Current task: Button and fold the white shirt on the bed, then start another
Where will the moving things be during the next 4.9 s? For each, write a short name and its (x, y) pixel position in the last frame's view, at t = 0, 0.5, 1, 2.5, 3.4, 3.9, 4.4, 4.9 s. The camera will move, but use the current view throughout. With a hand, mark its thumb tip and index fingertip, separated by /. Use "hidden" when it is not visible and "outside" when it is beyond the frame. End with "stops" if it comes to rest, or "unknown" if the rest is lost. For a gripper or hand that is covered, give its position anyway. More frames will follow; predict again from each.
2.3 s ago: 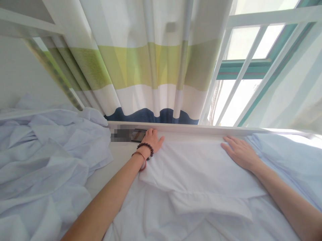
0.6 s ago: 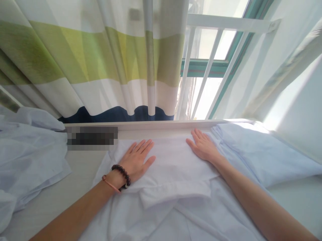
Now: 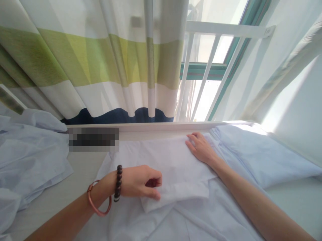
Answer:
white button-up shirt: (174, 195) (174, 199) (174, 200) (173, 195) (172, 202) (172, 202) (172, 202) (172, 199)
left hand: (159, 201)/(155, 195) (158, 197)/(154, 195) (154, 191)/(150, 187) (155, 158)/(155, 142) (138, 148)/(139, 140) (135, 154)/(137, 145) (122, 202)/(129, 192) (148, 183)/(143, 180)
right hand: (187, 141)/(186, 136) (193, 192)/(194, 190) (192, 189)/(196, 184) (176, 174)/(186, 181) (191, 137)/(193, 129) (190, 143)/(192, 136) stops

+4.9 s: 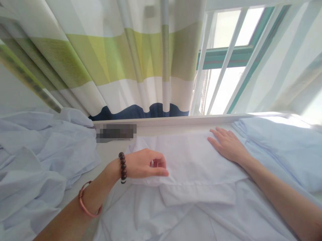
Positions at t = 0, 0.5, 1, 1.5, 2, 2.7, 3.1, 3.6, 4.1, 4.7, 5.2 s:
white button-up shirt: (192, 191) (193, 193) (193, 193) (194, 180) (190, 170) (188, 175) (190, 171) (190, 171) (193, 175) (207, 199) (207, 199)
left hand: (169, 173)/(164, 171) (159, 146)/(155, 135) (152, 145)/(148, 137) (144, 136)/(143, 134) (165, 125)/(166, 116) (164, 140)/(155, 125) (165, 126)/(159, 115) (169, 137)/(169, 124) (166, 150)/(172, 151) outside outside/(205, 207)
right hand: (210, 138)/(211, 131) (210, 138)/(211, 131) (214, 136)/(216, 130) (231, 121)/(230, 125) (211, 119)/(214, 109) (211, 127)/(217, 115) (209, 122)/(215, 112) (203, 127)/(207, 115) (214, 157)/(204, 153) (217, 177)/(212, 177) (213, 181)/(210, 183)

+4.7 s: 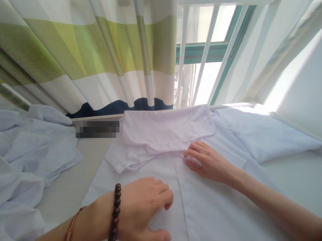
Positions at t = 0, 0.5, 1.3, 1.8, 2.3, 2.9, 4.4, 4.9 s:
white button-up shirt: (176, 175) (176, 175) (174, 163) (172, 150) (172, 158) (174, 166) hidden (171, 141)
left hand: (163, 231)/(166, 215) (174, 225)/(178, 186) (137, 114)/(141, 112) (134, 100)/(135, 99) (150, 127)/(152, 119) (157, 206)/(168, 174) unknown
right hand: (190, 160)/(186, 161) (186, 164)/(184, 166) (198, 110)/(193, 108) (196, 93)/(194, 94) (180, 126)/(180, 118) (183, 170)/(173, 153) unknown

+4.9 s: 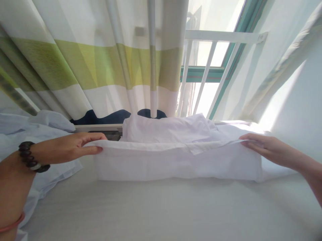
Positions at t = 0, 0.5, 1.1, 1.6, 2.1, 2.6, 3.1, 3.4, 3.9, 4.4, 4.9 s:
white button-up shirt: (176, 155) (178, 151) (172, 135) (172, 134) (171, 137) (172, 136) (174, 178) (170, 183) (174, 176) (169, 176) (169, 177)
left hand: (105, 147)/(104, 151) (113, 127)/(113, 130) (126, 109)/(122, 111) (124, 112)/(123, 110) (141, 119)/(141, 112) (142, 146)/(149, 145) (133, 227)/(144, 209) (151, 159)/(147, 157) (146, 151)/(144, 151) (138, 146)/(138, 145) (135, 148)/(135, 145)
right hand: (246, 144)/(240, 144) (237, 139)/(235, 141) (216, 114)/(218, 112) (216, 113)/(220, 107) (204, 119)/(207, 112) (195, 151)/(187, 149) (215, 198)/(207, 201) (203, 150)/(201, 149) (219, 142)/(219, 138) (213, 136)/(211, 129) (212, 132)/(212, 133)

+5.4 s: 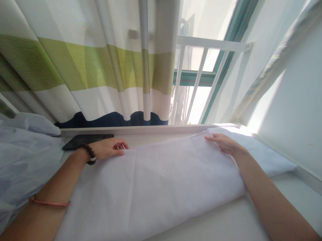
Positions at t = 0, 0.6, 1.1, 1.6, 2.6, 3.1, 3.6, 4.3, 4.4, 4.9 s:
white button-up shirt: (160, 186) (168, 182) (176, 177) (174, 179) (177, 173) (173, 179) (172, 178) (171, 180) stops
left hand: (125, 154)/(127, 151) (162, 150)/(162, 144) (183, 152)/(188, 147) (177, 145)/(180, 144) (188, 134)/(178, 134) (174, 150)/(174, 144) (172, 146)/(161, 140) (168, 148)/(162, 145) (167, 148)/(162, 145) (170, 143)/(166, 145)
right hand: (203, 137)/(203, 140) (209, 135)/(205, 136) (218, 145)/(221, 145) (217, 148)/(222, 149) (222, 136)/(221, 136) (209, 135)/(209, 137) (204, 139)/(208, 142) (205, 139)/(206, 141) (204, 138)/(205, 141) (205, 133)/(202, 128)

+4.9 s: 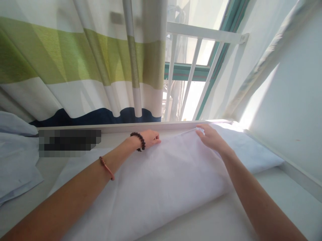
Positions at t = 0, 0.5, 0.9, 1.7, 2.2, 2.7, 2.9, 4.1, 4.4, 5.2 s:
white button-up shirt: (158, 184) (153, 186) (153, 186) (139, 195) (120, 203) (117, 203) (119, 205) (104, 212) (104, 209) (109, 204)
left hand: (160, 142)/(156, 143) (159, 139)/(156, 141) (171, 164)/(169, 151) (99, 160)/(104, 151) (95, 164)/(99, 159) (99, 154)/(100, 164) (103, 152)/(101, 157) (95, 161)/(105, 163) (91, 162)/(101, 167) (92, 167)/(91, 162)
right hand: (197, 130)/(194, 126) (191, 146)/(192, 136) (182, 149)/(182, 138) (179, 152)/(178, 143) (128, 159)/(124, 152) (121, 168)/(126, 170) (122, 162)/(126, 166) (116, 169)/(117, 166) (112, 168)/(123, 166) (142, 142)/(140, 141)

